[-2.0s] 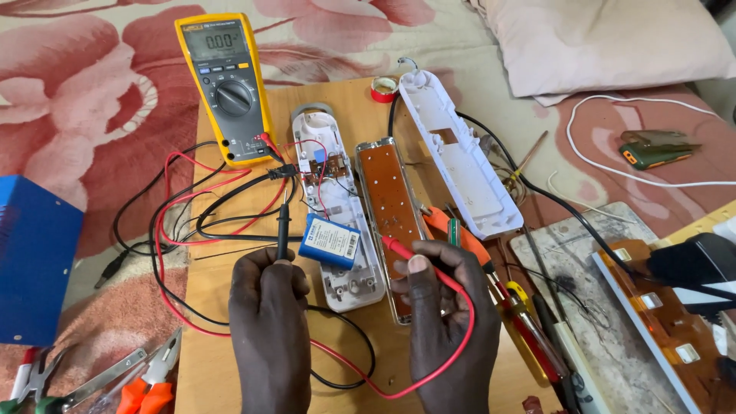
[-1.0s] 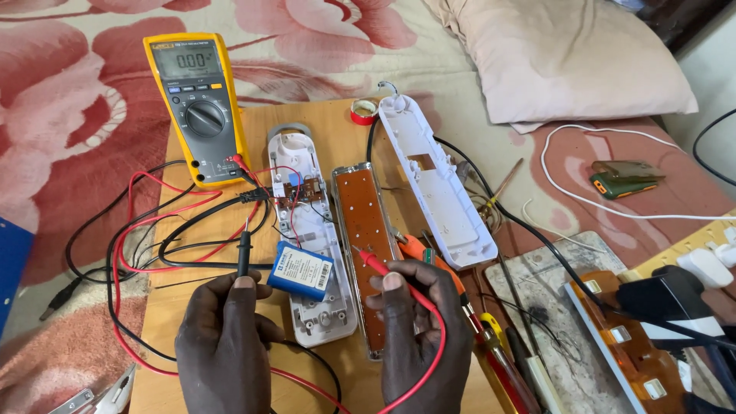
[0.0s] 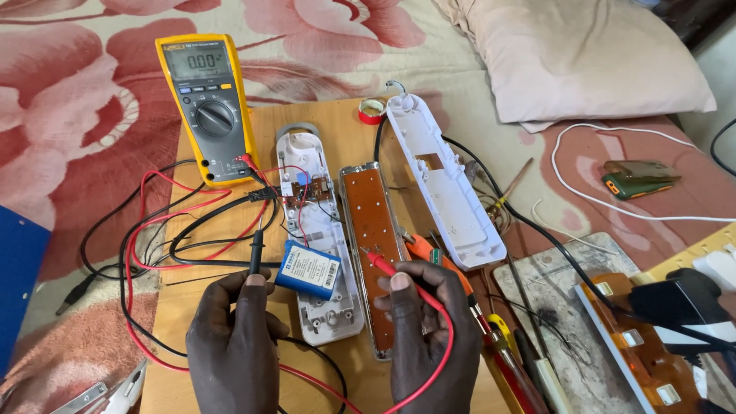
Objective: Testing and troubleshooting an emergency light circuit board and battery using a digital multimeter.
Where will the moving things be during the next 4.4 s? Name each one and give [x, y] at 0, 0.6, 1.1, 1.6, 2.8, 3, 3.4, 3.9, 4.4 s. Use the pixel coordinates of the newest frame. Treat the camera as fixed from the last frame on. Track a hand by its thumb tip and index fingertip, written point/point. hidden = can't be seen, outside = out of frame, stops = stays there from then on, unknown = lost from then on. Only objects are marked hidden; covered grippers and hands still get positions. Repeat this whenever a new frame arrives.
black multimeter probe: [256, 253] [265, 254] [268, 254] [264, 254] [259, 248] [269, 256] [273, 266] [275, 273] [289, 283]
red multimeter probe: [384, 266] [385, 266] [384, 267] [383, 267] [367, 271] [368, 270] [368, 272] [367, 270] [383, 260]
blue battery pack: [309, 270] [309, 270] [309, 270] [309, 270] [309, 270] [309, 270] [310, 272] [308, 271] [316, 284]
left hand: [253, 275]/[269, 281] [259, 279]/[273, 276] [261, 277]/[274, 277] [260, 279]/[272, 281] [259, 264]/[275, 260] [270, 269]/[273, 271] [285, 271]/[280, 271] [313, 306]/[281, 264] [311, 320]/[289, 265]
right hand: [401, 276]/[396, 270] [402, 276]/[398, 272] [399, 276]/[397, 272] [400, 277]/[397, 271] [386, 289]/[377, 276] [388, 286]/[380, 273] [386, 286]/[379, 275] [384, 285]/[377, 274] [399, 284]/[392, 262]

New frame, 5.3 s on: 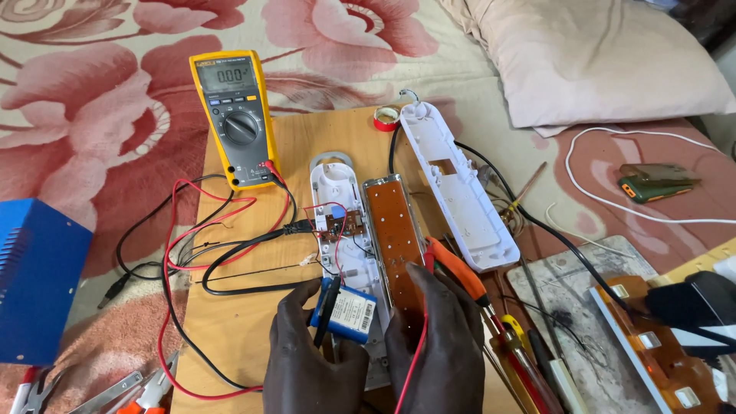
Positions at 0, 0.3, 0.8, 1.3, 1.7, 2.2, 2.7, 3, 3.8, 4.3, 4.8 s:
black multimeter probe: [328, 307] [331, 317] [298, 297] [278, 267] [284, 255] [290, 262] [308, 292] stops
red multimeter probe: [429, 267] [430, 272] [416, 273] [416, 272] [412, 270] [408, 273] [390, 259] [401, 272] [400, 286] [411, 283] [404, 282]
left hand: [343, 348]/[319, 284] [346, 355]/[324, 292] [310, 298]/[302, 283] [281, 281]/[279, 260] [288, 260]/[267, 229] [296, 272]/[296, 242] [313, 292]/[321, 259] [314, 293]/[321, 260] [313, 291]/[318, 259] [315, 293]/[322, 260] [316, 295]/[330, 263]
right hand: [394, 311]/[413, 265] [396, 315]/[414, 272] [424, 303]/[425, 260] [424, 288]/[425, 271] [419, 285]/[419, 266] [422, 292]/[415, 271] [426, 272]/[407, 257] [440, 279]/[417, 270] [443, 291]/[413, 278] [429, 288]/[423, 273] [412, 279]/[404, 272]

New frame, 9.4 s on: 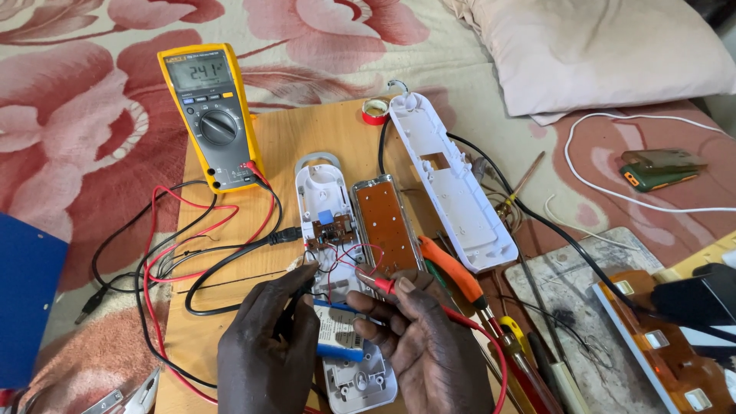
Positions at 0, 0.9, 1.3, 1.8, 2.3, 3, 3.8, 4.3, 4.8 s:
black multimeter probe: [293, 304] [292, 303] [293, 304] [292, 303] [293, 297] [249, 274] [284, 271] [278, 265] [290, 270]
red multimeter probe: [390, 285] [389, 286] [389, 286] [390, 287] [389, 285] [441, 280] [429, 281] [415, 286] [408, 286]
left hand: [302, 303]/[314, 268] [301, 304]/[313, 269] [302, 303]/[314, 269] [302, 302]/[314, 267] [300, 299]/[297, 255] [249, 283]/[247, 250] [285, 280]/[276, 237] [277, 275]/[283, 243] [288, 282]/[298, 247]
right hand: [412, 285]/[396, 278] [410, 285]/[398, 281] [409, 286]/[398, 283] [409, 284]/[396, 277] [411, 282]/[397, 275] [452, 271]/[447, 268] [436, 272]/[435, 268] [422, 279]/[419, 271] [416, 278]/[411, 272]

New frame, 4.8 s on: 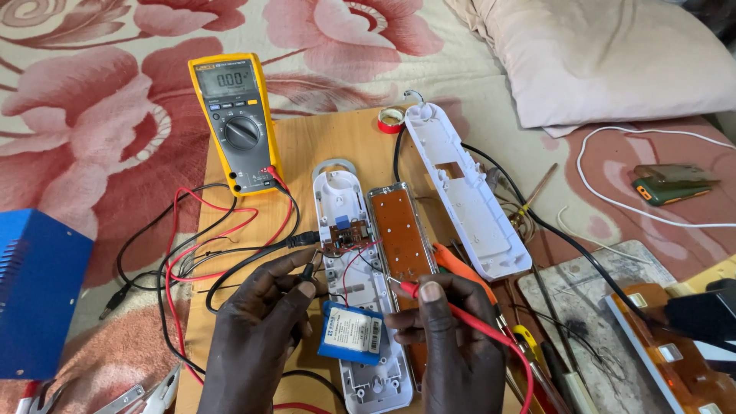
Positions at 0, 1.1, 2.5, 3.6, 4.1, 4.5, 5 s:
black multimeter probe: [307, 275] [306, 272] [321, 313] stops
left hand: [306, 286]/[315, 252] [308, 284]/[314, 237] [332, 311]/[351, 278] stops
right hand: [432, 286]/[426, 280] [424, 286]/[416, 278] [423, 283]/[399, 280] [417, 291]/[407, 283] stops

